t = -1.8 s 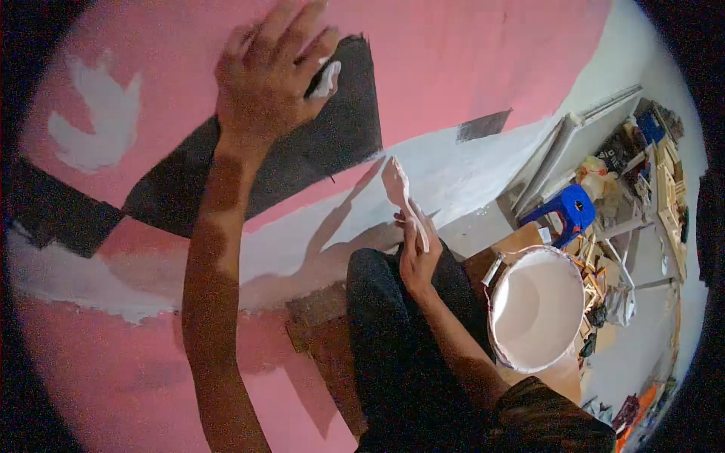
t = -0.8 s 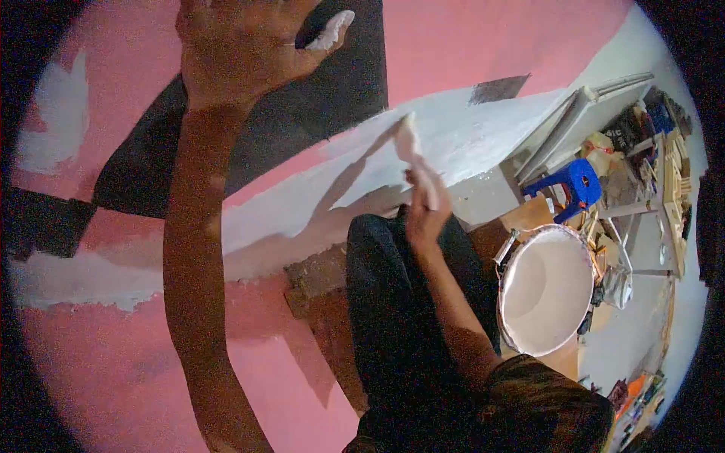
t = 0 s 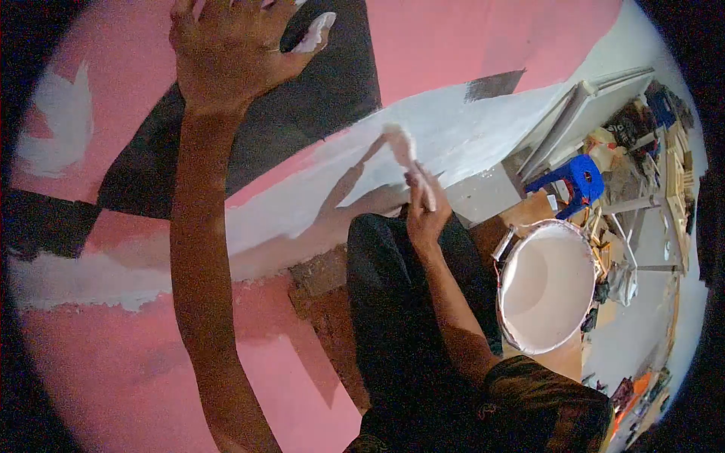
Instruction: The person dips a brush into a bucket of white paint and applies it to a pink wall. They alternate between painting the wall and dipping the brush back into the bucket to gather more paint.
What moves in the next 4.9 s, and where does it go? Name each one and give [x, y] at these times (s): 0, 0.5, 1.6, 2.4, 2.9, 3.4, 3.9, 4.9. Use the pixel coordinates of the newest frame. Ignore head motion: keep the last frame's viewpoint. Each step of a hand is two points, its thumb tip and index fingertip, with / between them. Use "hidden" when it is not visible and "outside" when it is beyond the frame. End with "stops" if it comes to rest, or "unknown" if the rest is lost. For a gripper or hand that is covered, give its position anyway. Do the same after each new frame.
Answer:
paintbrush coated in white paint: [412, 165] [297, 234] [411, 159] [389, 167] [274, 257] [382, 174] [297, 223] [427, 158]
left hand: [311, 10]/outside [315, 8]/outside outside [324, 0]/outside [315, 5]/outside outside stops
right hand: [417, 181]/[418, 168] [322, 249]/[312, 236] [421, 177]/[424, 164] [402, 180]/[397, 171] [297, 264]/[288, 250] [381, 192]/[387, 179] [305, 234]/[305, 221] [439, 179]/[438, 162]

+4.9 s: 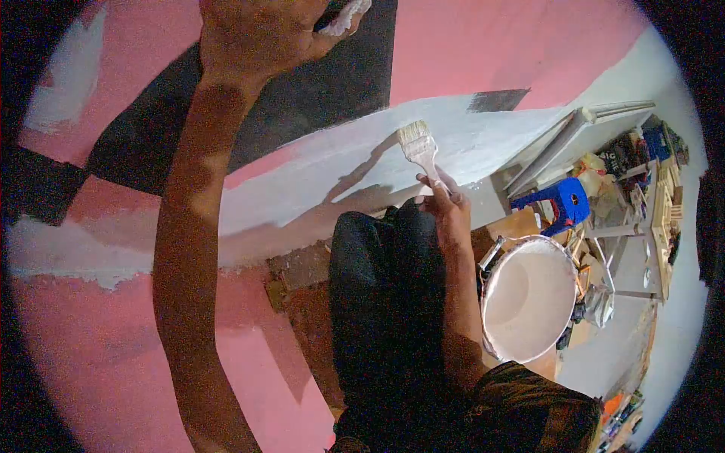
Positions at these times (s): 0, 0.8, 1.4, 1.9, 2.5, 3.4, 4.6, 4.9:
paintbrush coated in white paint: [426, 162] [436, 159] [404, 158] [275, 225] [438, 164] [425, 147] [320, 192] [438, 154]
left hand: outside outside outside [366, 1]/outside [355, 3]/outside outside outside outside
right hand: [436, 184]/[436, 168] [424, 178]/[430, 169] [410, 174]/[411, 166] [291, 247]/[291, 234] [432, 179]/[419, 177] [411, 165]/[405, 173] [329, 213]/[324, 206] [443, 162]/[432, 173]

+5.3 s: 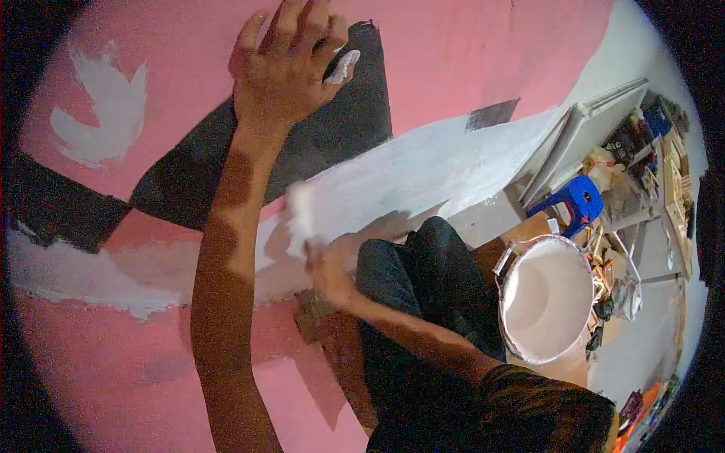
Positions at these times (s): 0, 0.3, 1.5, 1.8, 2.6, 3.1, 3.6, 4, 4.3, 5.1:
paintbrush coated in white paint: [306, 224] [345, 207] [557, 307] [545, 301] [530, 295] [550, 287] [538, 290] [557, 291] [561, 297] [560, 306]
left hand: [343, 42]/[331, 18] [353, 52]/[347, 21] [495, 269]/[501, 273] [491, 274]/[499, 274] [485, 269]/[502, 275] [488, 278]/[498, 276] [481, 272]/[500, 274] [480, 276]/[495, 277] [433, 275]/[446, 256] [411, 274]/[415, 251]
right hand: [307, 254]/[314, 252] [358, 220]/[355, 225] [565, 311]/[566, 308] [550, 299]/[550, 297] [538, 295]/[542, 290] [569, 283]/[567, 278] [556, 286]/[551, 283] [582, 291]/[577, 284] [575, 291]/[574, 285] [585, 302]/[580, 296]

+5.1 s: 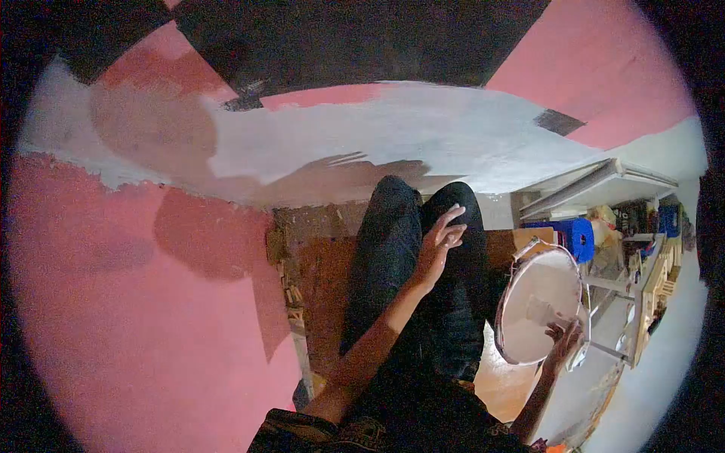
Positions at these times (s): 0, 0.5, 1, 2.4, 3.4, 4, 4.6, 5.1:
paintbrush coated in white paint: [552, 317] [551, 323] [556, 320] [386, 137] [453, 133] [314, 155] [476, 137] [359, 145]
left hand: [456, 228]/[459, 207] [443, 221]/[450, 205] [445, 221]/[454, 207] [329, 179]/[327, 171] outside [354, 0]/outside [351, 7]/outside outside
right hand: [575, 323]/[571, 316] [561, 315]/[555, 321] [579, 320]/[569, 323] [401, 161]/[399, 146] [460, 154]/[463, 143] [337, 186]/[338, 168] [475, 155]/[476, 148] [378, 173]/[373, 160]

